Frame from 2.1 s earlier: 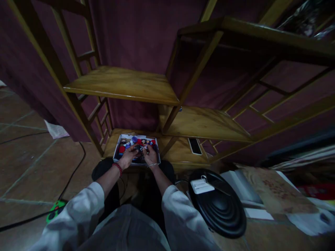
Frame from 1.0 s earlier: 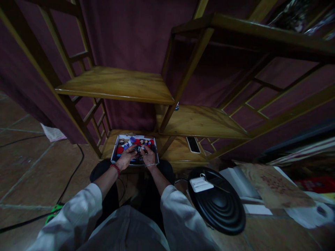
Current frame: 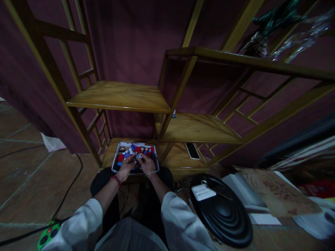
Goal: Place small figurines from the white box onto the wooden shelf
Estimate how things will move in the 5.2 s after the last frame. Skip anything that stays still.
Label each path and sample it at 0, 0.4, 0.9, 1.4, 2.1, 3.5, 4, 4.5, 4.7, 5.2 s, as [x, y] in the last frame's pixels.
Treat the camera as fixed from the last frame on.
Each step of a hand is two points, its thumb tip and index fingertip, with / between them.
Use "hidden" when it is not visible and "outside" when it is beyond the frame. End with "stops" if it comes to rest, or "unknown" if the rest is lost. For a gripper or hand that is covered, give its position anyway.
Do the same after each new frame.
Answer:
small white cat figurine on a dark round base: [138, 157] [137, 158] [140, 155] [139, 153] [139, 154] [140, 156] [141, 154] [144, 154] [145, 155] [147, 156]
left hand: [138, 162]/[136, 155] [136, 162]/[134, 156] [138, 159]/[137, 153] [136, 159]/[135, 152] [136, 159]/[136, 154] [138, 160]/[138, 156] [139, 159]/[138, 152] [142, 159]/[140, 152] [144, 160]/[142, 151] [145, 161]/[144, 155]
right hand: [140, 159]/[138, 155] [138, 159]/[136, 155] [140, 156]/[139, 151] [139, 156]/[138, 152] [140, 156]/[137, 151] [140, 157]/[136, 153] [142, 156]/[140, 146] [145, 155]/[141, 150] [147, 155]/[143, 150] [148, 157]/[143, 153]

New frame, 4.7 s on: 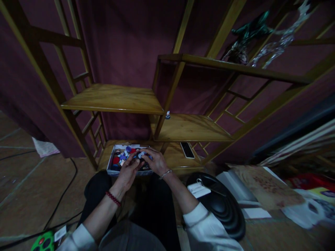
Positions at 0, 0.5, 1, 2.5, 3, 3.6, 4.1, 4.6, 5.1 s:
small white cat figurine on a dark round base: [141, 155] [143, 156] [145, 158] [150, 160] [154, 157] [158, 158] [161, 157] stops
left hand: [140, 160]/[138, 152] [141, 161]/[140, 155] [142, 162]/[143, 157] [147, 162]/[148, 158] [150, 161]/[151, 158] [154, 161]/[156, 159] [158, 161]/[158, 157] stops
right hand: [142, 156]/[138, 151] [144, 157]/[139, 153] [146, 158]/[141, 154] [150, 161]/[146, 160] [154, 160]/[150, 154] [158, 160]/[155, 156] [160, 159]/[158, 155] stops

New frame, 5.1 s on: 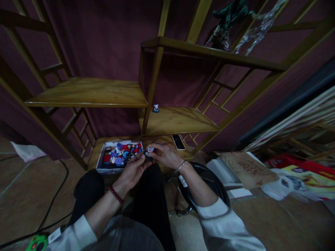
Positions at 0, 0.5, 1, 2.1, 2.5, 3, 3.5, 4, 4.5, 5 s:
small white cat figurine on a dark round base: [149, 151] [154, 148] [161, 148] [156, 148] [160, 145] [167, 137] [177, 129] [179, 123] [180, 121] [179, 119]
left hand: [145, 156]/[147, 153] [150, 153]/[152, 148] [157, 153]/[158, 149] [153, 153]/[152, 151] [156, 149]/[157, 147] [165, 141]/[166, 138] [176, 132]/[176, 130] [178, 126]/[179, 124] [179, 123]/[179, 121] [178, 121]/[179, 118]
right hand: [150, 153]/[146, 149] [154, 151]/[151, 145] [161, 151]/[158, 147] [155, 151]/[153, 148] [159, 148]/[156, 138] [171, 140]/[166, 136] [178, 131]/[174, 129] [180, 128]/[175, 123] [179, 128]/[175, 122] [178, 124]/[176, 119]

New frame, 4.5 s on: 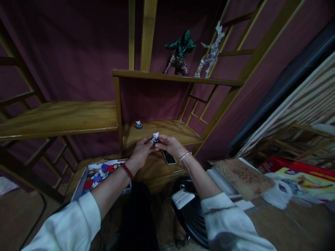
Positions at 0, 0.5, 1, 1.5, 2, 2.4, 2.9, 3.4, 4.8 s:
small white cat figurine on a dark round base: [155, 138] [156, 135] [157, 128] [156, 125] [153, 122] stops
left hand: [155, 141]/[155, 138] [155, 138]/[156, 135] [154, 137]/[158, 130] [154, 136]/[155, 128] stops
right hand: [155, 146]/[152, 139] [156, 141]/[154, 135] [156, 134]/[155, 129] [155, 130]/[155, 126] [154, 127]/[153, 124] [153, 127]/[152, 124] stops

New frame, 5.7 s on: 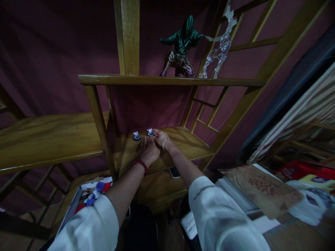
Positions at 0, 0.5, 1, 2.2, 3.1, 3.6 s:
left hand: [154, 147]/[152, 138] [155, 147]/[152, 138] [155, 148]/[153, 137] [152, 148]/[151, 139] [146, 173]/[154, 166] [126, 204]/[130, 198]
right hand: [152, 137]/[149, 131] [151, 137]/[149, 131] [152, 137]/[149, 131] [153, 138]/[155, 130] [145, 154]/[141, 151] [111, 199]/[107, 194]

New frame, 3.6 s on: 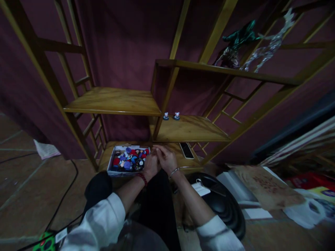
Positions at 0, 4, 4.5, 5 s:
right hand: [157, 149]/[153, 147] [138, 160]/[136, 158] [137, 161]/[135, 159] [136, 162]/[135, 157]

